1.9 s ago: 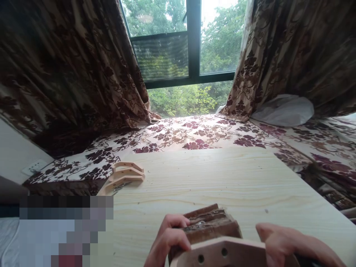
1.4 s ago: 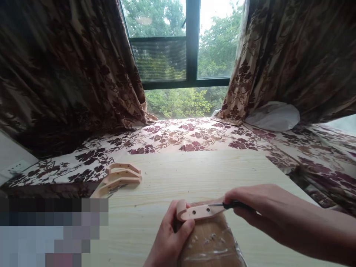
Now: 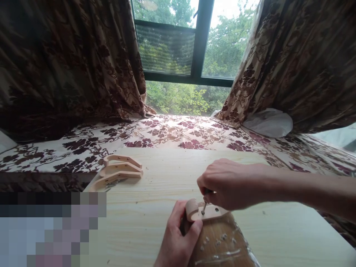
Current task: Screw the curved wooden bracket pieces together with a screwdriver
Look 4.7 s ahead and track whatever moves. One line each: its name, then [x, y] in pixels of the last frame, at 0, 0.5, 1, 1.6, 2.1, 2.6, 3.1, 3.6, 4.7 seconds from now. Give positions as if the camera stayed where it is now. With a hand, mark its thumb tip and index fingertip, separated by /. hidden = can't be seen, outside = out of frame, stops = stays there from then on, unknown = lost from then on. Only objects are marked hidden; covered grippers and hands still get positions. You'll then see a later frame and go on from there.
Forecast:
black-handled screwdriver: [206, 199] [202, 209] [203, 211] [201, 212] [203, 209] [203, 208] [202, 206] [200, 211] [199, 210]
right hand: [210, 196]/[212, 201] [208, 202]/[212, 209] [208, 205]/[215, 212] [209, 207]/[213, 212] [212, 202]/[212, 207] [210, 202]/[214, 202] [205, 199]/[211, 203] [205, 204]/[208, 210] [207, 208]/[211, 216]

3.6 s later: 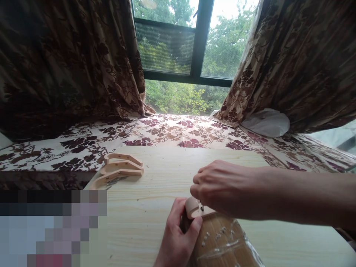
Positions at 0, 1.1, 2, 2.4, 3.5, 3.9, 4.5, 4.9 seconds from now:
black-handled screwdriver: [202, 205] [202, 204] [204, 208] [205, 198] [205, 198] [208, 199] [207, 201] [205, 198]
right hand: [207, 199]/[210, 204] [209, 203]/[213, 210] [211, 198]/[208, 203] [207, 192]/[214, 192] [211, 193]/[215, 201] [218, 196]/[218, 204] [217, 198]/[216, 205] [208, 189]/[217, 195]

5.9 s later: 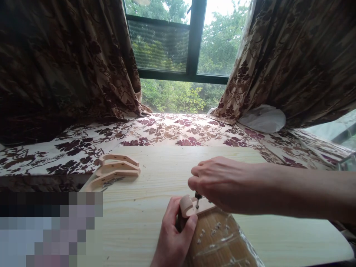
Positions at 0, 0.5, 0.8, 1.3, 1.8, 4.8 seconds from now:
black-handled screwdriver: [199, 195] [198, 200] [200, 194] [199, 195] [199, 199] [216, 182]
right hand: [207, 191]/[207, 197] [207, 197]/[205, 203] [198, 186]/[208, 191] [202, 188]/[209, 196] [210, 192]/[212, 201] [223, 182]/[229, 187]

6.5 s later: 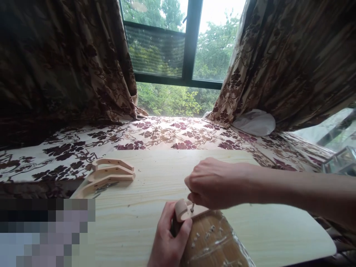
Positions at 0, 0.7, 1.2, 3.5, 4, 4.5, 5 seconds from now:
curved wooden bracket: [197, 211] [198, 210] [197, 209] [159, 148] [157, 147] [158, 148] [161, 149]
tape-wrapped wooden block: [211, 239] [214, 246] [212, 244] [158, 161] [153, 163] stops
black-handled screwdriver: [194, 202] [192, 200] [193, 202] [169, 162] [174, 162] [176, 162] [180, 159]
left hand: [191, 215]/[188, 210] [191, 217]/[187, 215] [190, 218]/[186, 213] [154, 156]/[133, 146] [154, 158]/[132, 146] [155, 157]/[134, 146] [157, 157]/[134, 146]
right hand: [194, 198]/[202, 198] [196, 198]/[190, 198] [194, 197]/[192, 198] [177, 169]/[167, 163] [174, 166]/[167, 159] [173, 164]/[168, 160] [175, 162]/[170, 160]

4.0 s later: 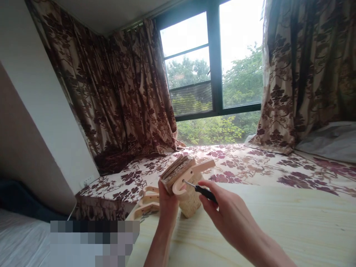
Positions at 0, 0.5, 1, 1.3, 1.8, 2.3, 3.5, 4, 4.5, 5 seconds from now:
tape-wrapped wooden block: [186, 191] [186, 191] [188, 191] [186, 190] [187, 189] [187, 189] [192, 197] [191, 197] [195, 198] [194, 199]
black-handled screwdriver: [203, 191] [205, 192] [210, 189] [198, 191] [206, 194] [208, 193] [209, 188] [208, 186] stops
left hand: [186, 185]/[170, 173] [186, 184]/[171, 173] [188, 185]/[171, 173] [189, 185]/[171, 174] [188, 185]/[171, 174] [190, 186]/[171, 173] [190, 187]/[177, 178] stops
right hand: [203, 195]/[197, 187] [202, 193]/[198, 188] [204, 191]/[199, 189] [204, 197]/[196, 193] [204, 197]/[199, 190] [208, 198]/[203, 187] [208, 193]/[206, 191] [209, 190]/[207, 188] [212, 184]/[212, 187] [209, 187]/[209, 186]

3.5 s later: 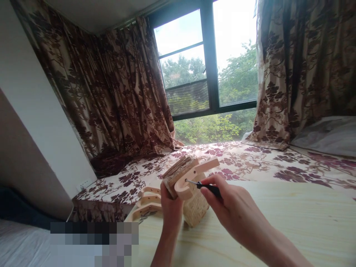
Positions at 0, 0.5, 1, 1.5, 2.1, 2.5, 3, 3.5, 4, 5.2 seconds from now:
tape-wrapped wooden block: [190, 197] [189, 196] [192, 198] [192, 198] [190, 197] [189, 196] [186, 189] [187, 189] [186, 189] [182, 189]
left hand: [188, 186]/[174, 178] [187, 186]/[174, 177] [187, 186]/[175, 178] [187, 186]/[174, 178] [186, 185]/[173, 177] [185, 186]/[172, 178] [185, 187]/[170, 176] [181, 182]/[174, 176] [180, 181]/[174, 175] [183, 185]/[170, 179]
right hand: [205, 191]/[203, 190] [206, 188]/[204, 187] [209, 182]/[209, 186] [205, 185]/[206, 185] [205, 192]/[202, 189] [204, 188]/[202, 185] [205, 186]/[204, 186] [206, 190]/[204, 188] [206, 188]/[204, 187] [201, 192]/[201, 192]

